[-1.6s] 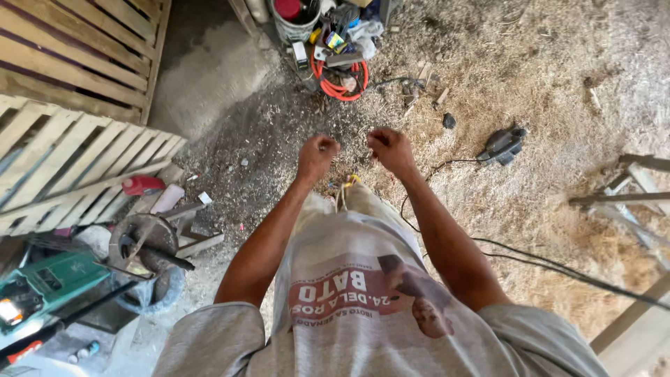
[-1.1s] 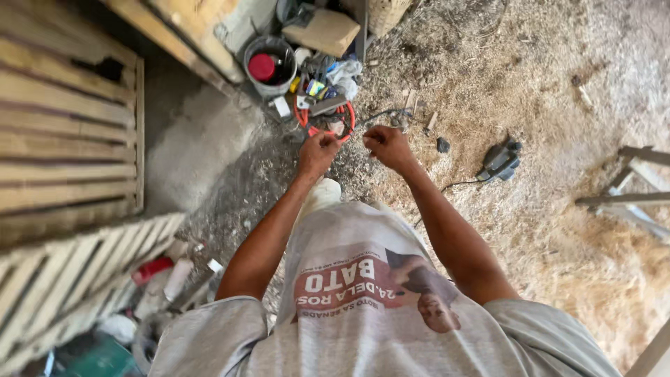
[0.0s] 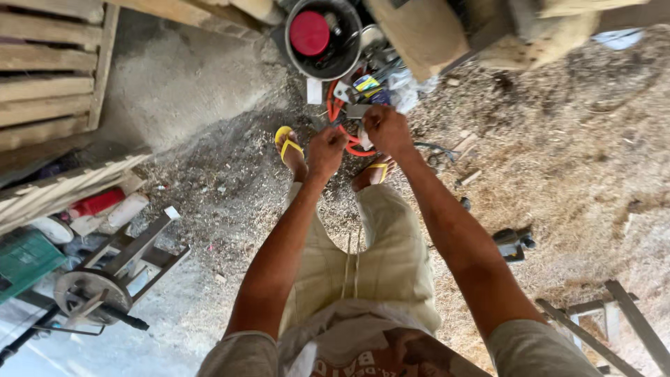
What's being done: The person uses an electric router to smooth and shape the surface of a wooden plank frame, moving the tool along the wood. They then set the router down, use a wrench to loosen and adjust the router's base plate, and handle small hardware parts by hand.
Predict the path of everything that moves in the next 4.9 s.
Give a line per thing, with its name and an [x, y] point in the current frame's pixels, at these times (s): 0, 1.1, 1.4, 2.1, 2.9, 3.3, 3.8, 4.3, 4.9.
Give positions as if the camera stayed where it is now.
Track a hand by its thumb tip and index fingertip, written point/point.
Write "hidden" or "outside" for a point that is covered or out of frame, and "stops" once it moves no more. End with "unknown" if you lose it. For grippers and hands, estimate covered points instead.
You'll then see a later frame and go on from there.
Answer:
silver adjustable wrench: [358, 111] [362, 104] [388, 156] [388, 376] outside outside outside outside outside
left hand: [354, 126]/[347, 128] [336, 96]/[334, 101] [386, 123]/[394, 124] outside outside outside outside outside outside
right hand: [361, 114]/[363, 110] [374, 109]/[374, 112] [401, 205]/[405, 196] outside outside outside outside outside outside

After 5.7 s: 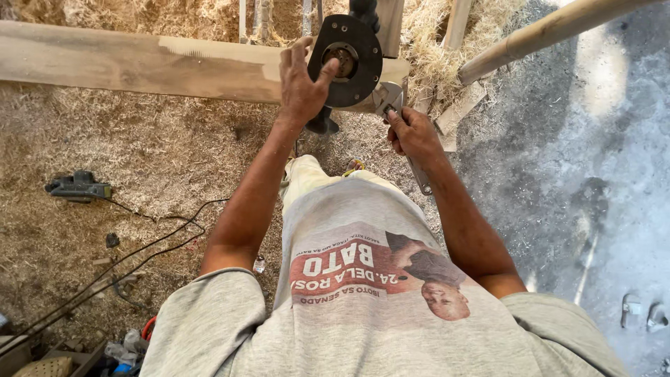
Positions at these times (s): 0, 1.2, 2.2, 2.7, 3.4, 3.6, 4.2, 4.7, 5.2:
silver adjustable wrench: [403, 135] [367, 138] [370, 142] [369, 138] [367, 144] [365, 142] [364, 146] [357, 152] [377, 135]
left hand: [333, 61]/[309, 40] [350, 58]/[322, 13] [352, 58]/[326, 11] [353, 58]/[327, 14] [351, 60]/[327, 18] [351, 59]/[327, 16] [351, 60]/[327, 19] [351, 63]/[328, 21] [330, 56]/[309, 19]
right hand: [391, 113]/[387, 126] [352, 104]/[352, 122] [354, 108]/[351, 118] [355, 100]/[352, 117] [357, 97]/[354, 123] [357, 98]/[355, 124] [356, 104]/[353, 122] [349, 120]/[343, 139] [368, 101]/[360, 116]

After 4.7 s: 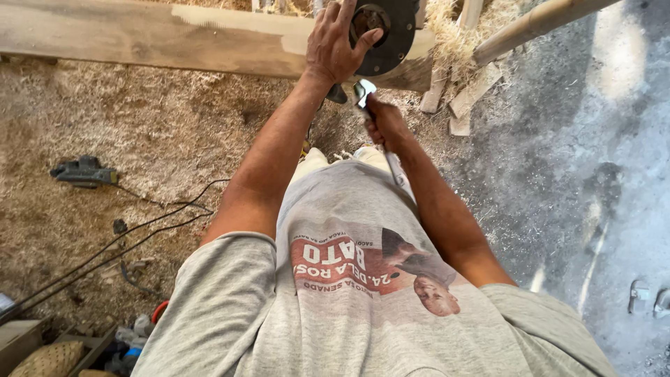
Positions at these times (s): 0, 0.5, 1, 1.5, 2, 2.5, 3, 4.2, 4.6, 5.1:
silver adjustable wrench: [380, 131] [402, 113] [408, 109] [407, 112] [397, 116] [395, 120] stops
left hand: [379, 34]/outside [358, 25]/outside [362, 72]/[369, 74] [361, 65]/[361, 56] [359, 66]/[368, 63] [357, 65]/[370, 66] [355, 69]/[364, 65] [357, 73]/[365, 72] stops
right hand: [372, 96]/[366, 117] [393, 75]/[383, 93] [392, 81]/[384, 91] [389, 81]/[383, 93] [384, 78]/[378, 97] [377, 76]/[377, 101] [376, 79]/[375, 100] [375, 84]/[372, 104] [377, 87]/[372, 105] [382, 86]/[376, 104]

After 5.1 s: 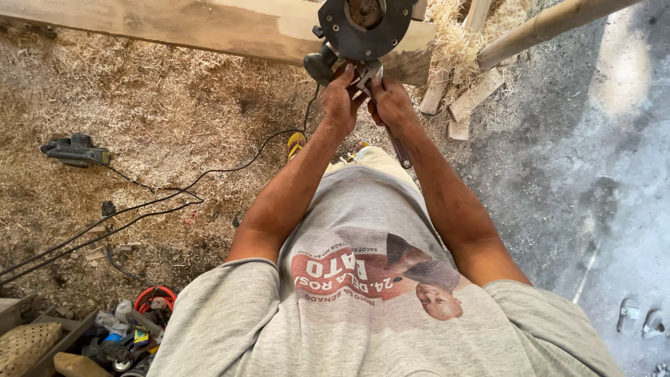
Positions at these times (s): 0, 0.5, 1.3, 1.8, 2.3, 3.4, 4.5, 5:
silver adjustable wrench: [384, 115] [388, 113] [385, 115] [382, 118] [383, 118] [389, 116] [389, 111] [371, 100]
left hand: [348, 64]/[357, 58] [344, 52]/[356, 53] [346, 54]/[356, 56] [350, 56]/[357, 58] [355, 52]/[363, 61] [358, 58]/[362, 68] [365, 7]/[342, 4] outside/[347, 5]
right hand: [375, 76]/[369, 95] [372, 68]/[367, 91] [372, 73]/[368, 87] [369, 66]/[367, 93] [369, 66]/[371, 92] [370, 77]/[369, 95] [374, 73]/[371, 91] [370, 62]/[361, 74]

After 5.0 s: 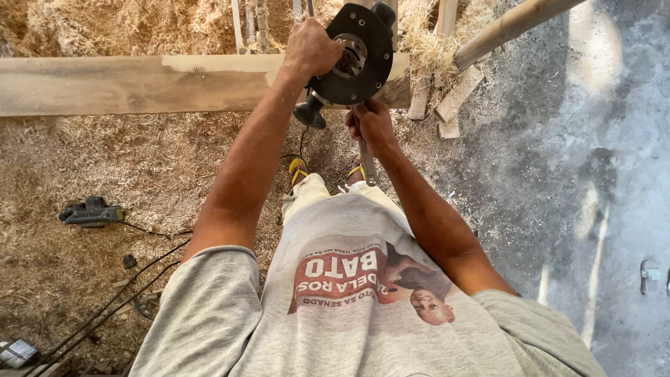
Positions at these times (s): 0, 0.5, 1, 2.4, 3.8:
silver adjustable wrench: [361, 131] [346, 124] [358, 121] [373, 108] [363, 121]
left hand: [345, 41]/[324, 51] [340, 47]/[322, 56] [330, 49]/[323, 55] [321, 48]/[315, 45] [324, 45]/[319, 44]

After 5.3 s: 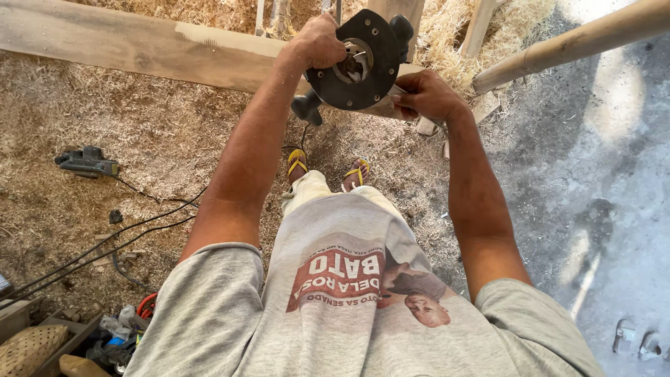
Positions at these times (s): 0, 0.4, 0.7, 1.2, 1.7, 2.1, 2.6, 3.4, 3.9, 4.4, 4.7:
silver adjustable wrench: [399, 93] [414, 120] [376, 143] [363, 126] [400, 111] [406, 100] [359, 130] [351, 134] [380, 120] [385, 123] [407, 99]
green electric router with black round base: [353, 62] [355, 63] [356, 64] [362, 64] [363, 63] [363, 64] [356, 65] [365, 65] stops
left hand: [337, 48]/[334, 43] [336, 48]/[334, 45] [338, 49]/[334, 43] [342, 47]/[338, 43] [346, 49]/[343, 46] [345, 51]/[342, 48] [341, 52]/[335, 50] [351, 51]/[342, 50] [349, 50]/[343, 49] [351, 50]/[342, 49] [355, 49]/[342, 45]
right hand: [395, 98]/[388, 93] [402, 118]/[398, 116] [371, 133]/[367, 137] [358, 116]/[353, 122] [389, 104]/[386, 113] [400, 101]/[398, 111] [356, 121]/[351, 128] [353, 120]/[345, 125] [374, 110]/[369, 121] [377, 110]/[373, 118] [402, 102]/[397, 104]

